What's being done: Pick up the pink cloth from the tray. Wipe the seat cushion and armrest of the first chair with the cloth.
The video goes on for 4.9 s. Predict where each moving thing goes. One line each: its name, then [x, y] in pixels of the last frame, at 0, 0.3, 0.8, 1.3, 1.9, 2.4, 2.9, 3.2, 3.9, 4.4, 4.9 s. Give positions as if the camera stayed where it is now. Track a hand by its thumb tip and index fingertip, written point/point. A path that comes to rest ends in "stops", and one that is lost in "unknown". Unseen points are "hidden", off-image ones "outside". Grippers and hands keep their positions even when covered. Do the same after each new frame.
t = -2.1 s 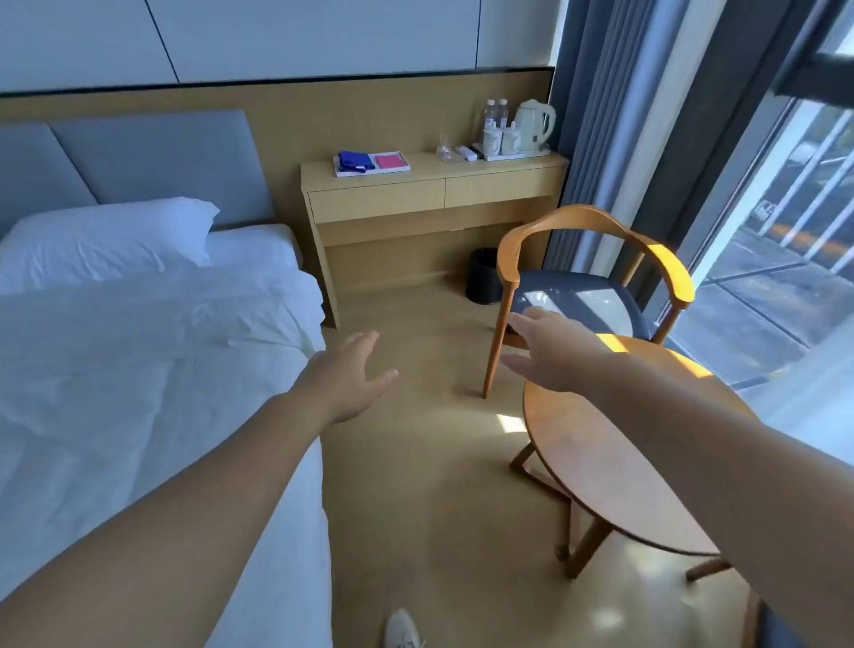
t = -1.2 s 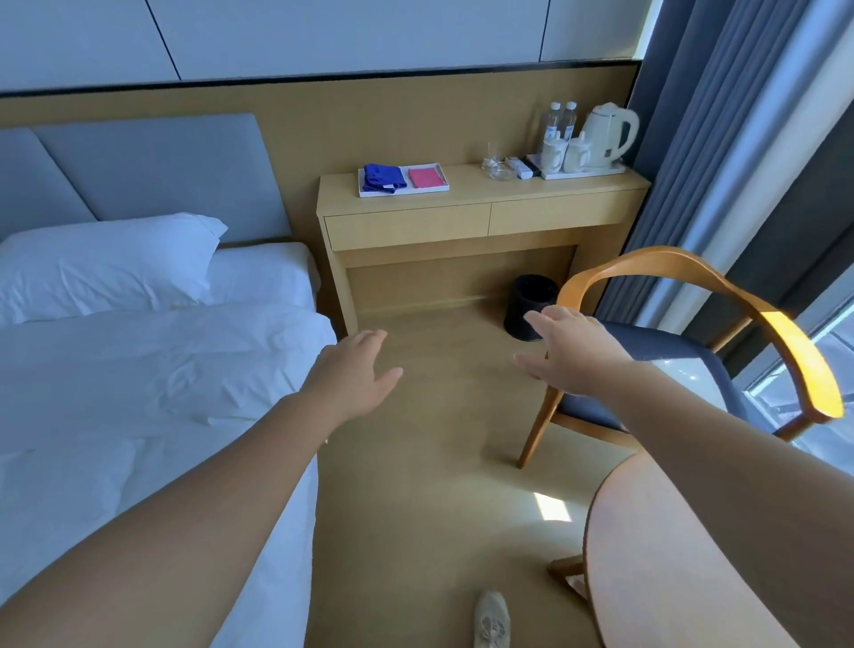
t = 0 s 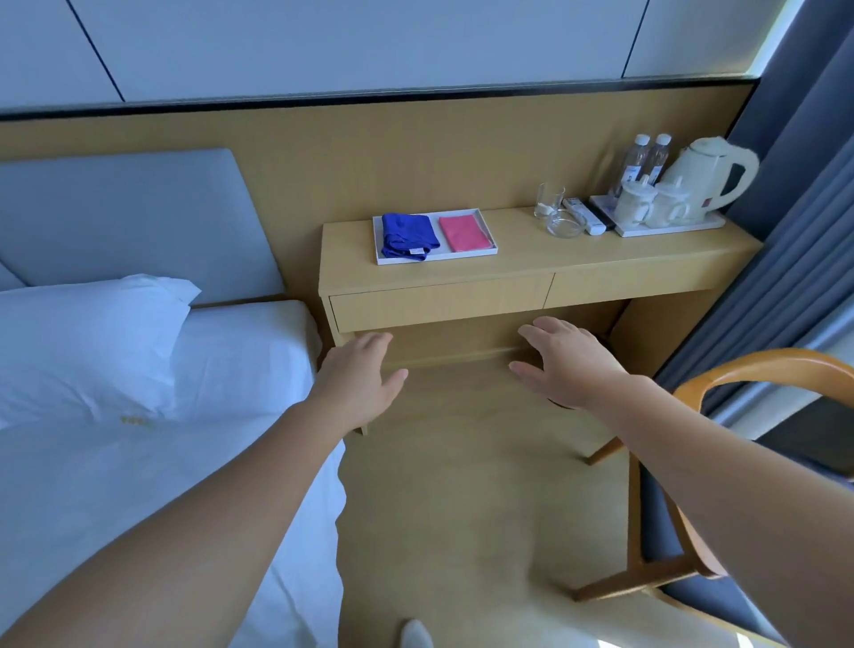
pink cloth: [464, 233] [464, 233] [464, 233] [464, 233] [464, 233] [464, 233] [459, 207] [453, 187] [528, 240] [649, 360] [761, 410]
left hand: [405, 363]/[389, 327] [403, 333]/[390, 304] [421, 260]/[409, 242] [436, 225]/[425, 215] [436, 202]/[437, 195] [438, 201]/[438, 197] [444, 193]/[445, 181] [449, 185]/[454, 180] [519, 227]/[523, 229] [636, 335]/[648, 338] [748, 382]/[761, 385]
right hand: [511, 360]/[520, 329] [498, 328]/[507, 307] [495, 265]/[499, 249] [497, 232]/[496, 221] [471, 222]/[461, 209] [470, 227]/[460, 227] [472, 203]/[469, 205] [465, 189]/[461, 187] [545, 250]/[542, 247] [667, 383]/[666, 370] [780, 429]/[780, 426]

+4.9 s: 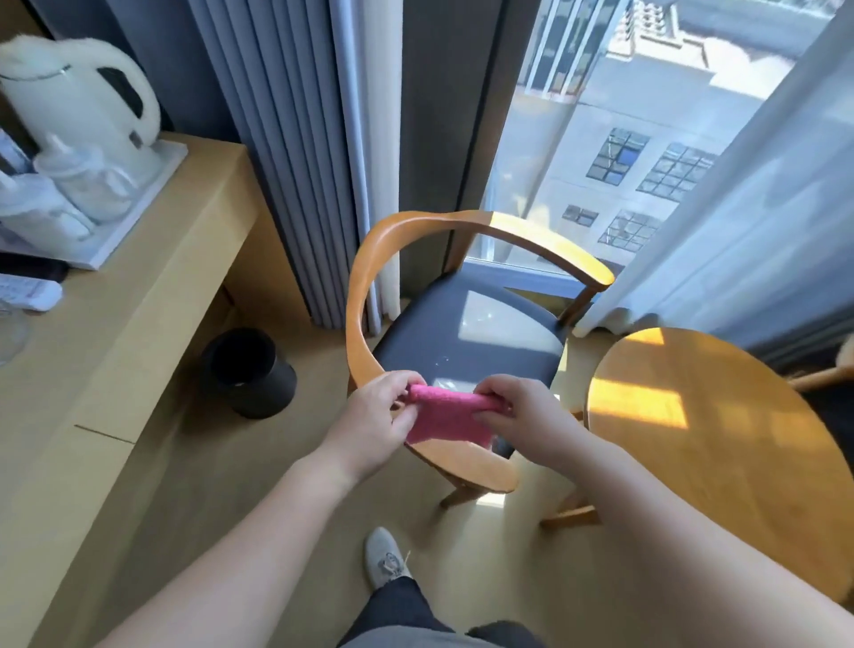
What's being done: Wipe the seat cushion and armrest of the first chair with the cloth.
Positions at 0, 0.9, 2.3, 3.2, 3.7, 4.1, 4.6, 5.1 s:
pink cloth: [452, 413] [428, 339] [415, 407] [400, 362] [437, 432] [436, 432] [433, 367] [442, 367]
left hand: [418, 398]/[428, 389] [383, 365]/[360, 349] [382, 368]/[363, 351] [384, 370]/[363, 352] [385, 366]/[363, 350] [409, 395]/[385, 379] [420, 397]/[397, 375] [428, 400]/[422, 391]
right hand: [477, 414]/[473, 408] [441, 334]/[439, 336] [419, 429]/[406, 429] [395, 376]/[383, 363] [439, 459]/[417, 447] [441, 456]/[420, 447] [438, 380]/[422, 369] [439, 380]/[430, 370]

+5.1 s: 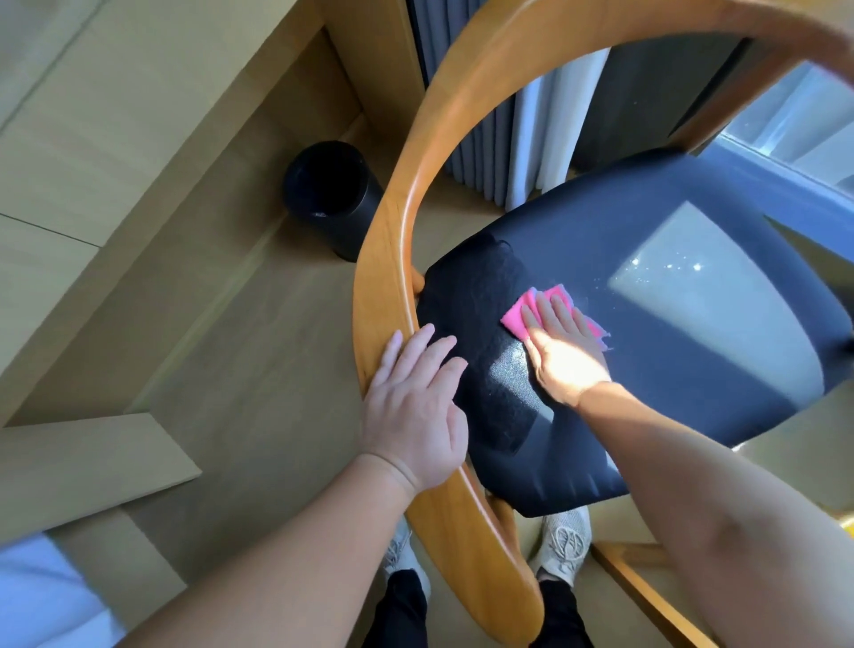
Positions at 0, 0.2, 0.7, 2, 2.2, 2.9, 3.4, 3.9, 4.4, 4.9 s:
pink cloth: [551, 322] [542, 360] [535, 469] [589, 469] [593, 466] [684, 384] [675, 375] [535, 269] [502, 232] [626, 161]
left hand: [451, 399]/[461, 369] [454, 404]/[465, 379] [470, 421]/[453, 439] [467, 426]/[442, 438] [467, 422]/[444, 435] [461, 403]/[447, 424] [451, 243]/[432, 256] [451, 228]/[423, 240] [439, 228]/[421, 227] [436, 237]/[417, 235]
right hand: [531, 341]/[531, 315] [520, 385]/[517, 356] [542, 511]/[508, 474] [566, 488]/[576, 450] [574, 486]/[582, 448] [657, 396]/[677, 368] [645, 383]/[660, 362] [513, 283]/[519, 255] [480, 249]/[479, 245] [604, 168]/[611, 161]

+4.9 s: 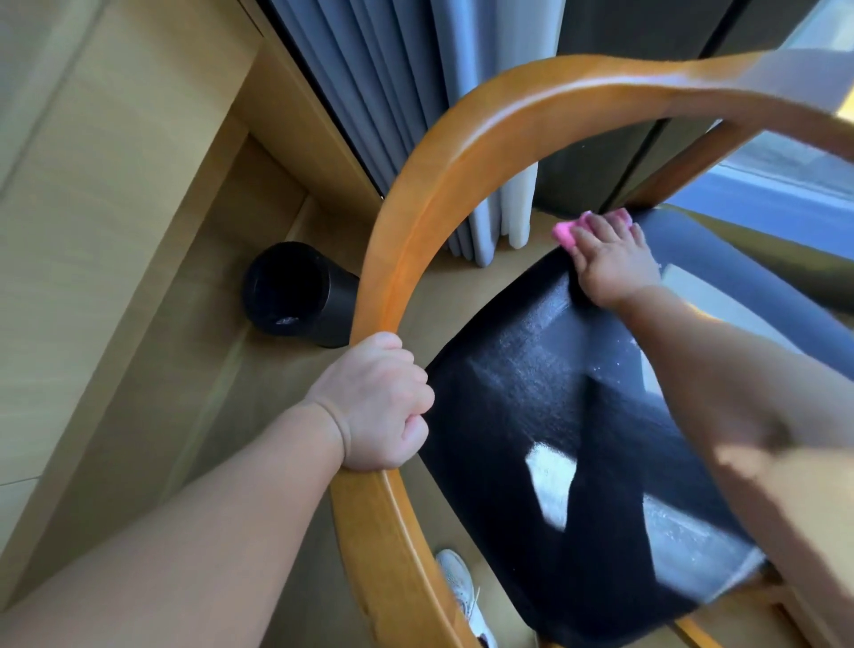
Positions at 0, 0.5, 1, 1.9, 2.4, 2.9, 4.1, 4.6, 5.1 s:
pink cloth: [592, 231] [541, 303] [508, 364] [608, 353] [676, 346] [715, 362] [807, 435] [752, 544] outside
left hand: [412, 406]/[390, 415] [414, 405]/[393, 417] [415, 412]/[387, 424] [457, 415]/[426, 429] [539, 387]/[515, 395] [561, 377]/[542, 384] [631, 417]/[605, 417] [649, 430]/[623, 431] [660, 367]/[636, 370]
right hand: [572, 245]/[576, 230] [517, 334]/[516, 302] [500, 396]/[487, 361] [587, 377]/[591, 338] [654, 371]/[651, 341] [683, 385]/[694, 359] [770, 450]/[785, 432] [724, 558]/[779, 542] outside

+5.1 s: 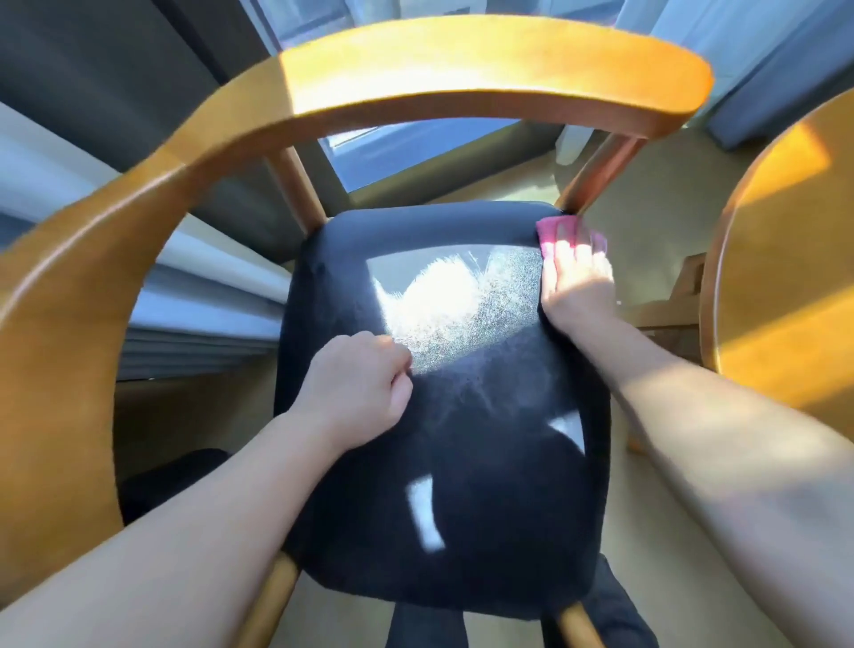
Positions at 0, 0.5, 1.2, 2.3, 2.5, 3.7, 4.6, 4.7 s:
pink cloth: [570, 240] [515, 218] [322, 264] [519, 200] [467, 211] hidden outside outside
left hand: [394, 372]/[390, 382] [176, 235]/[162, 154] [198, 271]/[162, 166] [198, 261]/[160, 160] [197, 258]/[161, 159] outside outside outside
right hand: [557, 254]/[558, 237] [488, 244]/[502, 221] [314, 303]/[307, 276] [511, 212]/[513, 204] [448, 224]/[453, 210] unknown

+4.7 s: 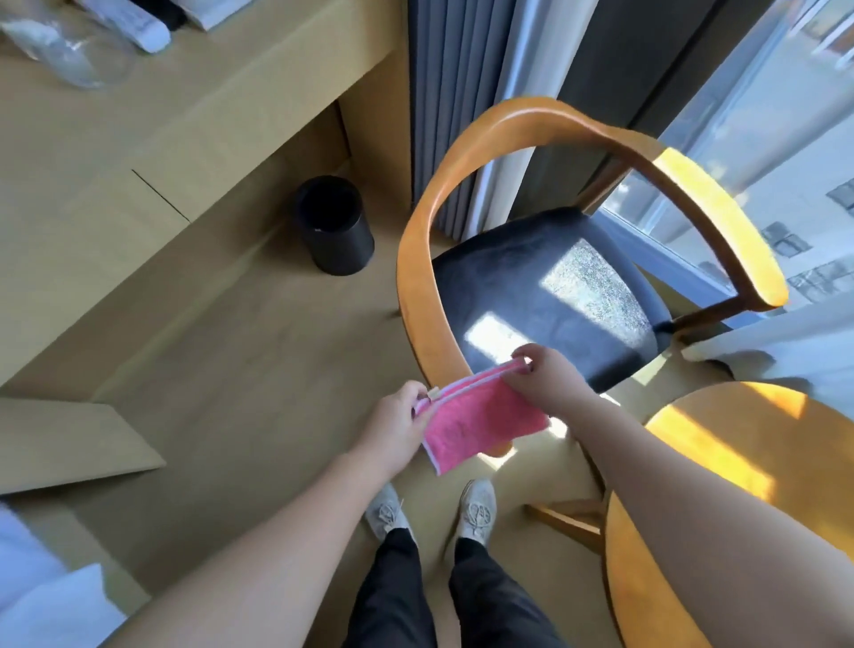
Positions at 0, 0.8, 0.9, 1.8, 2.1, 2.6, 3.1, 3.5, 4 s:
pink cloth: [480, 415] [447, 396] [442, 388] [406, 272] [403, 273] [410, 270] [446, 184] [480, 129] [483, 140]
left hand: [434, 406]/[431, 397] [379, 429]/[390, 418] [371, 428]/[381, 418] [317, 318]/[330, 310] [322, 303]/[336, 296] [357, 281]/[366, 279] [378, 244]/[387, 238] [408, 209]/[414, 205] [445, 183]/[442, 171]
right hand: [511, 370]/[506, 361] [441, 412]/[480, 358] [437, 406]/[476, 352] [387, 273]/[437, 239] [407, 270]/[406, 251] [394, 291]/[396, 298] [409, 203]/[425, 207] [448, 137]/[461, 137] [478, 144]/[466, 114]

